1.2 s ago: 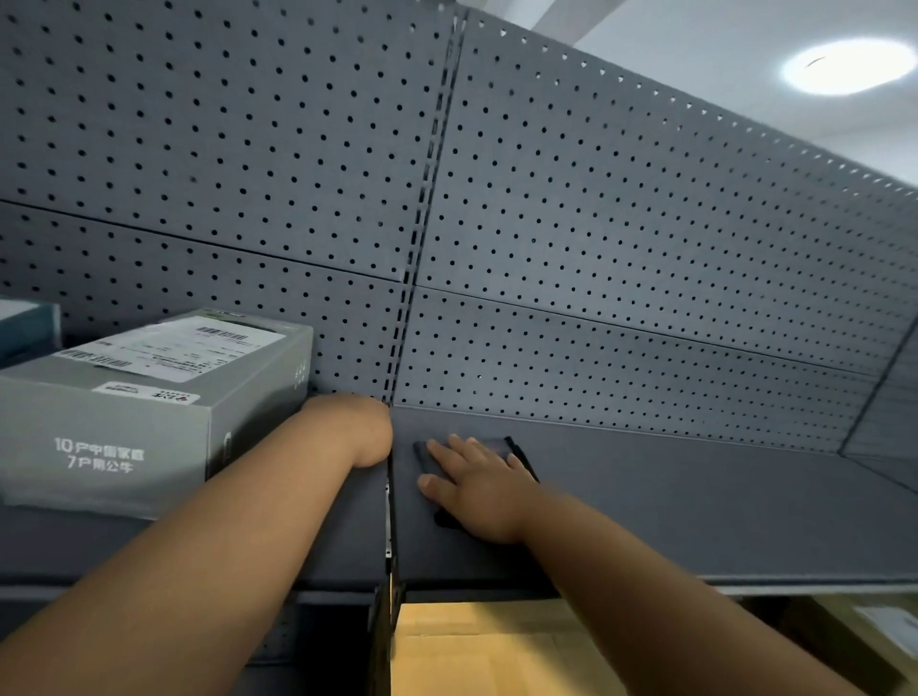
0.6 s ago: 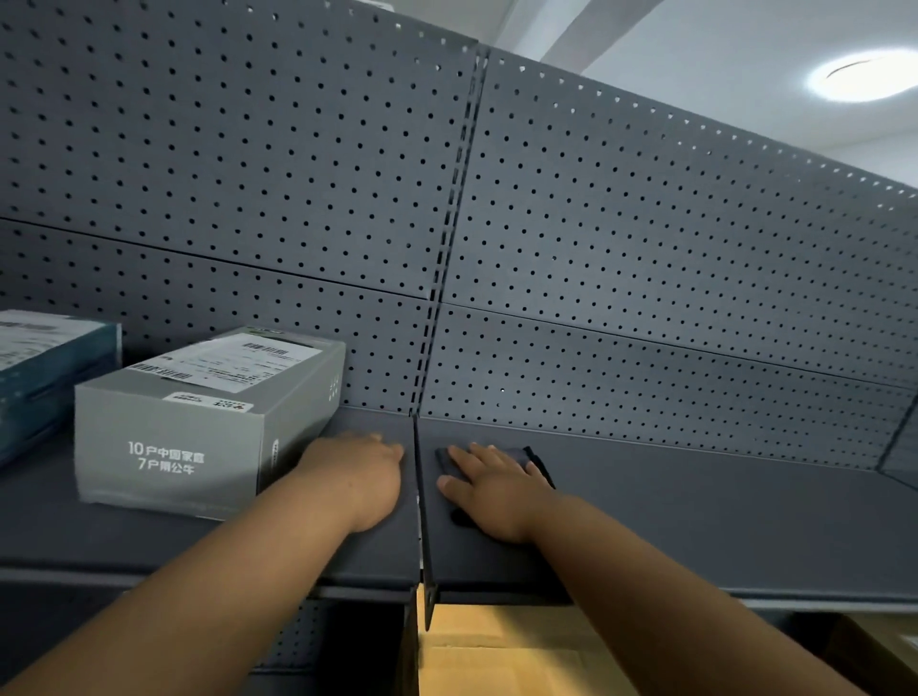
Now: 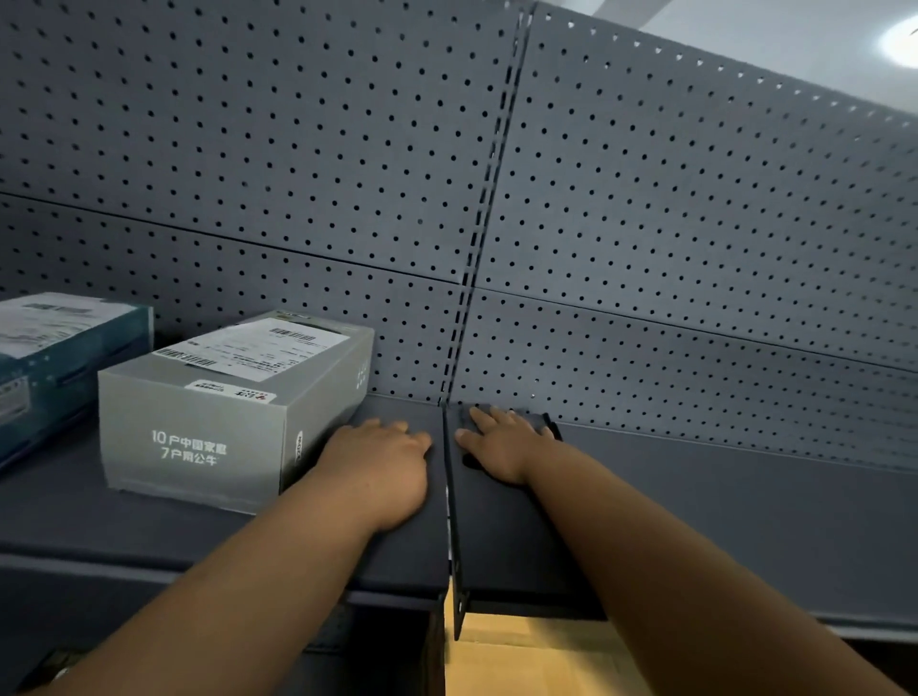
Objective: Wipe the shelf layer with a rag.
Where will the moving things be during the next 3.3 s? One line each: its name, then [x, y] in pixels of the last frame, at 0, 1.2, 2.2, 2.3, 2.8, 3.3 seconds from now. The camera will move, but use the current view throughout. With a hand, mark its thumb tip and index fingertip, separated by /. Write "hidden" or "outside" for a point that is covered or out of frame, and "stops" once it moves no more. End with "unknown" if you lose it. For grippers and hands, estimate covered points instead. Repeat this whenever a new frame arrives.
dark gray rag with black trim: [505, 435] [489, 430] [520, 521] [524, 518] [563, 491] [577, 503]
left hand: [412, 452]/[425, 438] [416, 454]/[425, 445] [415, 456]/[431, 435] [419, 457]/[437, 436] [494, 464]/[505, 450] [508, 449]/[498, 446]
right hand: [458, 429]/[473, 404] [442, 417]/[457, 398] [466, 524]/[465, 468] [472, 527]/[468, 468] [516, 481]/[521, 441] [566, 492]/[542, 450]

